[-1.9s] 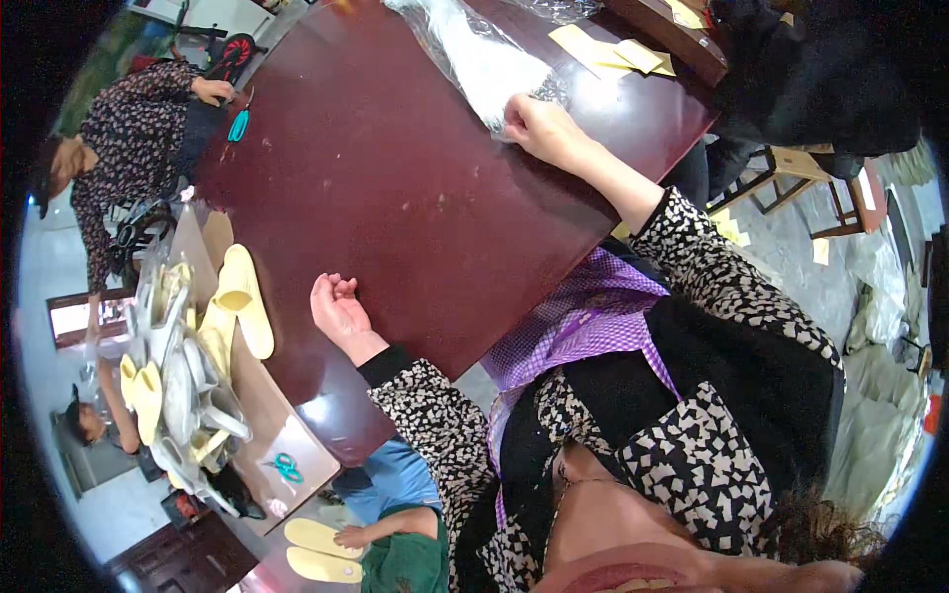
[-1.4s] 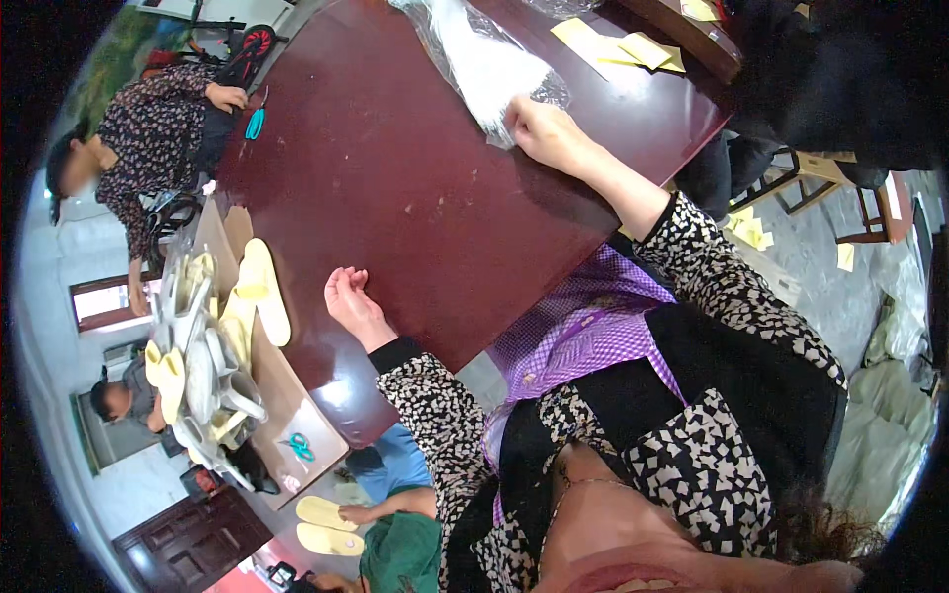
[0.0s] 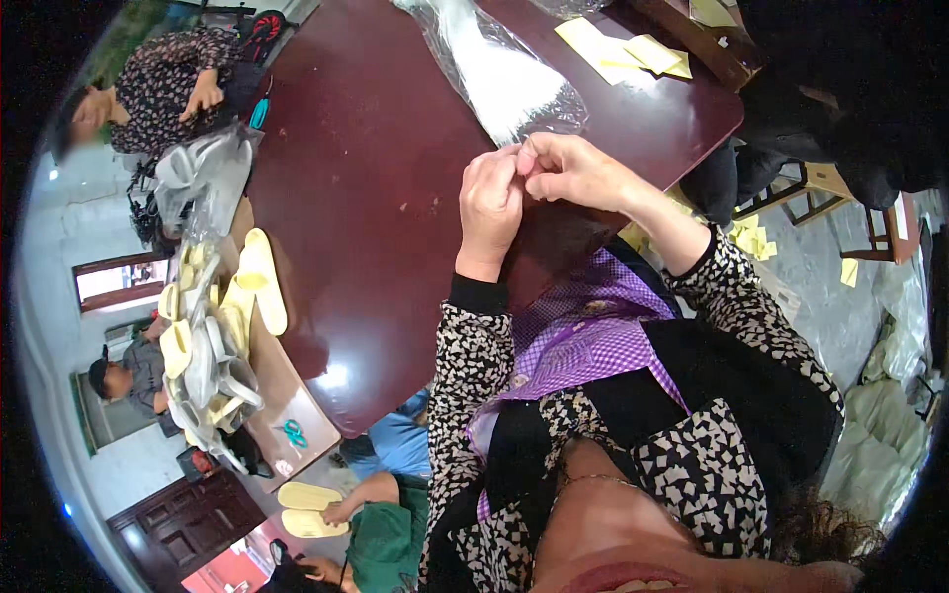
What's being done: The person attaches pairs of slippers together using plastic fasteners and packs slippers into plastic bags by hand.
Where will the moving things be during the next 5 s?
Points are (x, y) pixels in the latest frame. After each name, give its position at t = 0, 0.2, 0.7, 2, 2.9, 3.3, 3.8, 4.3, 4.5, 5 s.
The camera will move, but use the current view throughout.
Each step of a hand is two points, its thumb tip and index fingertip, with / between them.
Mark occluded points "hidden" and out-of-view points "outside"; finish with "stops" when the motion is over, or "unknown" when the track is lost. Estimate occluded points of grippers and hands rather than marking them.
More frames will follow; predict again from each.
pair of yellow slippers: (311, 510) (311, 510) (311, 510) (311, 510) (311, 510) (311, 510) (336, 333) (345, 308) (352, 296) (442, 254)
thin plastic fastener: hidden (500, 149) (509, 215) (436, 414) (391, 180) (386, 195) (395, 190) (397, 176) (393, 177) (415, 145)
left hand: (514, 169)/(517, 160) (497, 161)/(501, 157) (506, 274)/(503, 266) (396, 439)/(393, 433) (386, 398)/(374, 390) (373, 408)/(359, 403) (362, 380)/(335, 382) (335, 321)/(323, 313) (335, 305)/(329, 293) (436, 255)/(424, 257)
right hand: (528, 179)/(524, 170) (508, 94)/(494, 72) (490, 79)/(479, 59) (463, 387)/(442, 393) (424, 216)/(415, 225) (419, 227)/(413, 236) (421, 219)/(413, 226) (418, 202)/(410, 208) (416, 199)/(407, 205) (426, 170)/(417, 175)

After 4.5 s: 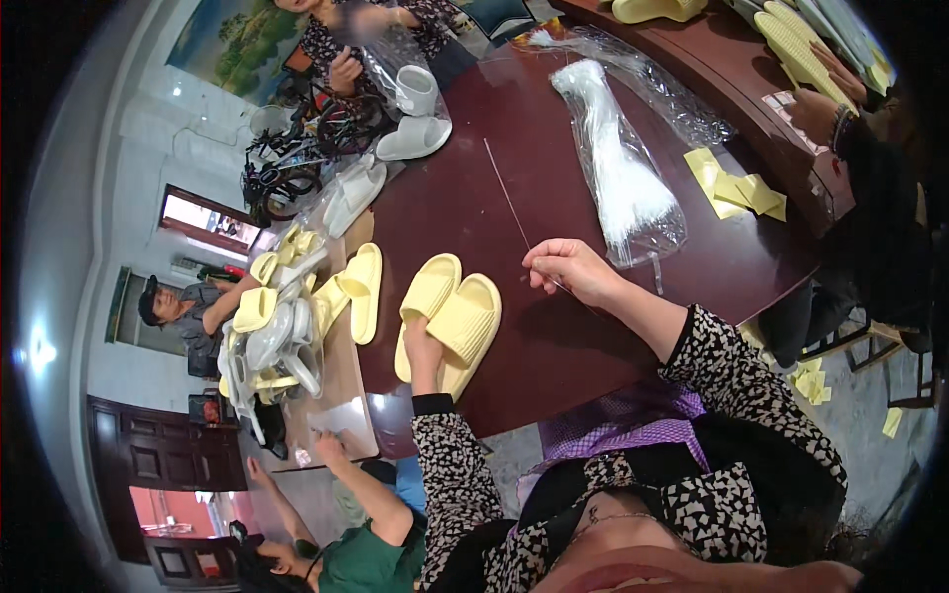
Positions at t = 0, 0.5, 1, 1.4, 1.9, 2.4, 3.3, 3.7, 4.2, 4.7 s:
pair of yellow slippers: (449, 322) (539, 312) (539, 316) (539, 316) (539, 316) (539, 316) (539, 316) (539, 316) (540, 318) (542, 324)
thin plastic fastener: (523, 237) (548, 218) (537, 241) (518, 261) (568, 362) (594, 383) (580, 324) (571, 283) (559, 267) (561, 270)
left hand: (431, 323)/(429, 312) (534, 312)/(524, 310) (525, 338)/(521, 320) (527, 347)/(534, 336) (569, 396)/(568, 389) (582, 406)/(582, 400) (567, 346)/(567, 341) (540, 321)/(539, 319) (534, 311)/(532, 310) (543, 321)/(541, 318)
right hand: (535, 260)/(527, 263) (551, 240)/(543, 242) (540, 266)/(529, 267) (525, 290)/(513, 292) (574, 354)/(572, 361) (601, 377)/(601, 383) (594, 317)/(595, 320) (600, 255)/(603, 259) (581, 238)/(586, 238) (581, 227)/(581, 224)

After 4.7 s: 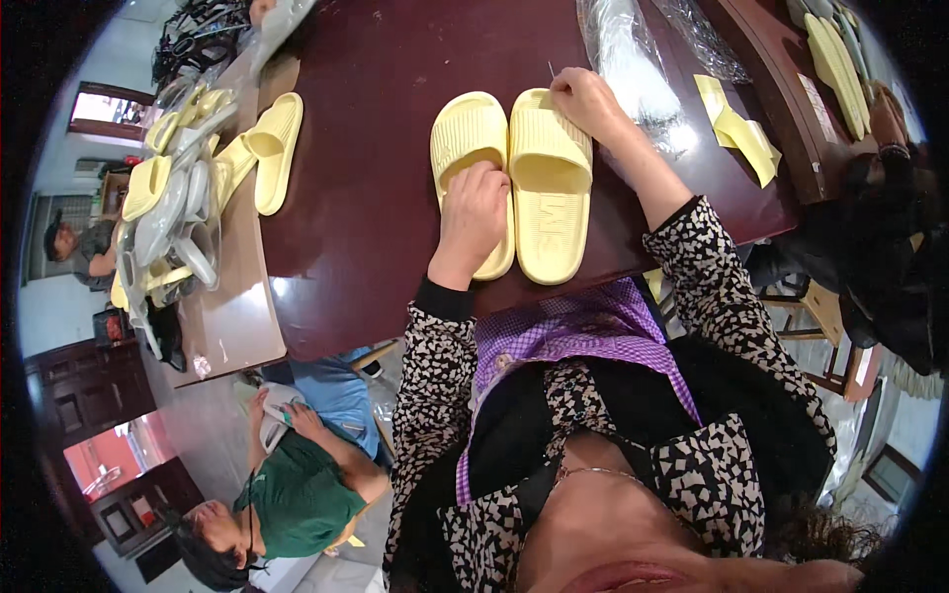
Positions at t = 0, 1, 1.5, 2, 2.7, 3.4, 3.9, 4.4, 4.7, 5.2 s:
pair of yellow slippers: (512, 184) (514, 186) (519, 193) (523, 201) (519, 197) (514, 225) (531, 213) stops
thin plastic fastener: (531, 130) (529, 77) (452, 94) (440, 122) (442, 100) (419, 152) (447, 141) stops
left hand: (504, 186)/(501, 183) (492, 176)/(488, 174) (499, 178)/(497, 178) (505, 185)/(501, 182) (497, 180)/(496, 165) (428, 169)/(428, 161) (439, 152)/(442, 149) (445, 148)/(445, 146) stops
right hand: (559, 90)/(558, 88) (541, 87)/(541, 81) (462, 98)/(461, 96) (449, 123)/(448, 122) (451, 104)/(449, 100) (433, 148)/(430, 146) (463, 141)/(459, 141) (466, 143)/(465, 142) (469, 148)/(469, 147) (474, 127)/(470, 130)

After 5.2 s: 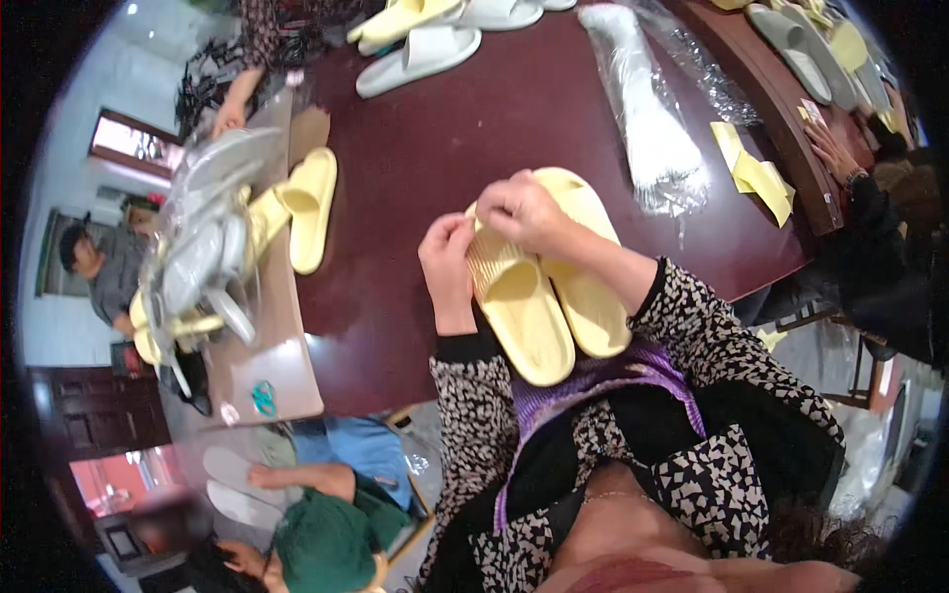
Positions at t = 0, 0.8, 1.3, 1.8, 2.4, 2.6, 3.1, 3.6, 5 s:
pair of yellow slippers: (550, 276) (550, 276) (550, 276) (546, 273) (552, 265) (549, 236) (779, 34) hidden hidden
thin plastic fastener: (474, 218) (478, 220) (480, 220) (464, 218) (483, 204) (470, 187) hidden hidden hidden
left hand: (471, 222)/(473, 218) (472, 229)/(471, 224) (469, 229)/(469, 224) (447, 230)/(448, 225) (428, 231)/(426, 222) (429, 219)/(430, 208) (426, 205)/(428, 198) (424, 211)/(425, 204) (422, 210)/(423, 204)
right hand: (496, 206)/(493, 208) (493, 221)/(495, 223) (497, 215)/(499, 215) (567, 298)/(573, 278) (555, 270)/(575, 267) (573, 245)/(588, 242) (806, 10)/(806, 8) (679, 171)/(680, 160) (686, 216)/(686, 202)

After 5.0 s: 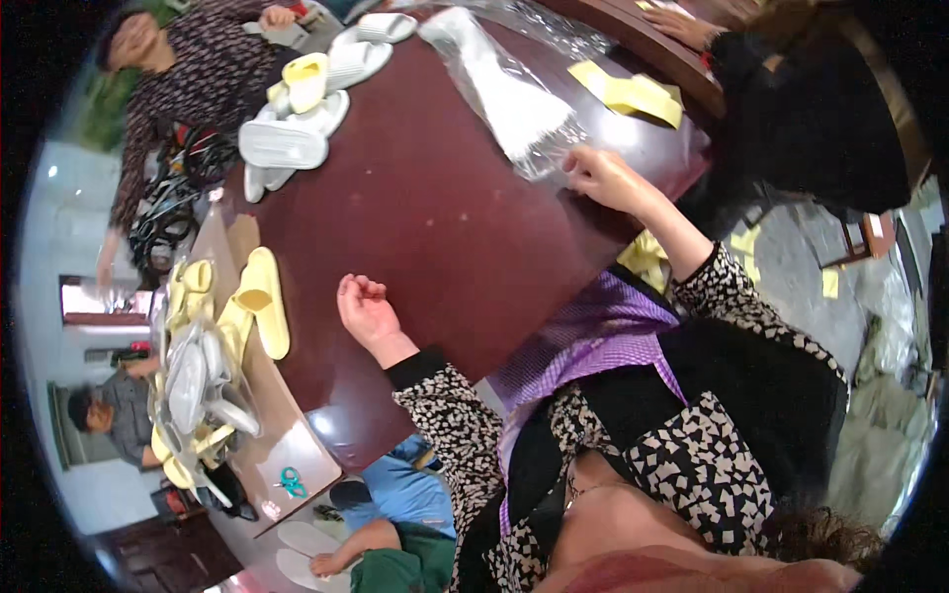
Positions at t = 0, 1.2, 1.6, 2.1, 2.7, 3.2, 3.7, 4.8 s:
thin plastic fastener: hidden (515, 211) (513, 235) (408, 347) (398, 423) (422, 424) (423, 389) (401, 328)
yellow slipper: (264, 301) (264, 301) (264, 301) (264, 301) (264, 301) (264, 301) (264, 301) (272, 340)
left hand: (351, 282)/(350, 277) (512, 238)/(518, 234) (501, 290)/(503, 285) (386, 427)/(387, 422) (396, 454)/(395, 451) (392, 458)/(389, 455) (356, 431)/(351, 425) (309, 369)/(278, 363)
right hand: (578, 180)/(572, 168) (536, 140)/(520, 120) (532, 141)/(510, 120) (542, 166)/(515, 145) (484, 287)/(448, 280) (446, 396)/(431, 397) (440, 379)/(432, 380) (426, 319)/(418, 317)

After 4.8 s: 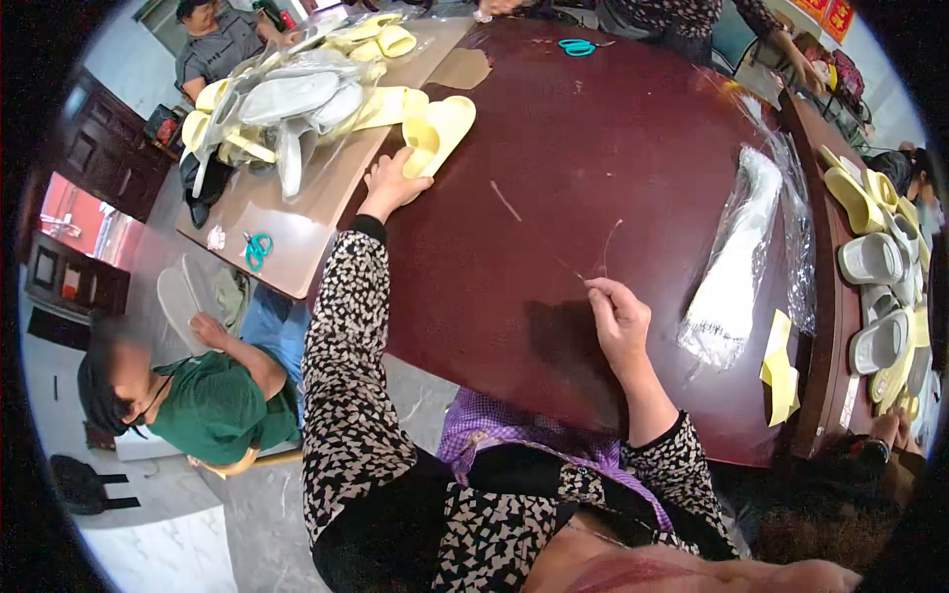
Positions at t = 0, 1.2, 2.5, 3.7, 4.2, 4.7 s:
thin plastic fastener: (572, 271) (637, 206) (679, 211) (702, 220) (695, 197) (670, 218)
yellow slipper: (437, 133) (587, 237) (600, 268) (821, 198) (847, 263) (847, 263)
yellow slipper: (389, 107) (389, 107) (552, 207) (735, 124) (797, 190) (797, 190)
yellow slippers in a clear plastic bag: (356, 74) (498, 82) (509, 90) stops
left hand: (427, 183)/(409, 148) (503, 133)/(505, 96) (604, 233)/(602, 225) (865, 196)/(861, 193) (845, 304)/(851, 291) (628, 268)/(633, 260)
right hand: (595, 290)/(592, 282) (653, 249)/(646, 242) (681, 240)/(671, 235) (702, 231)/(696, 233) (688, 236)/(686, 243) (673, 238)/(665, 236)

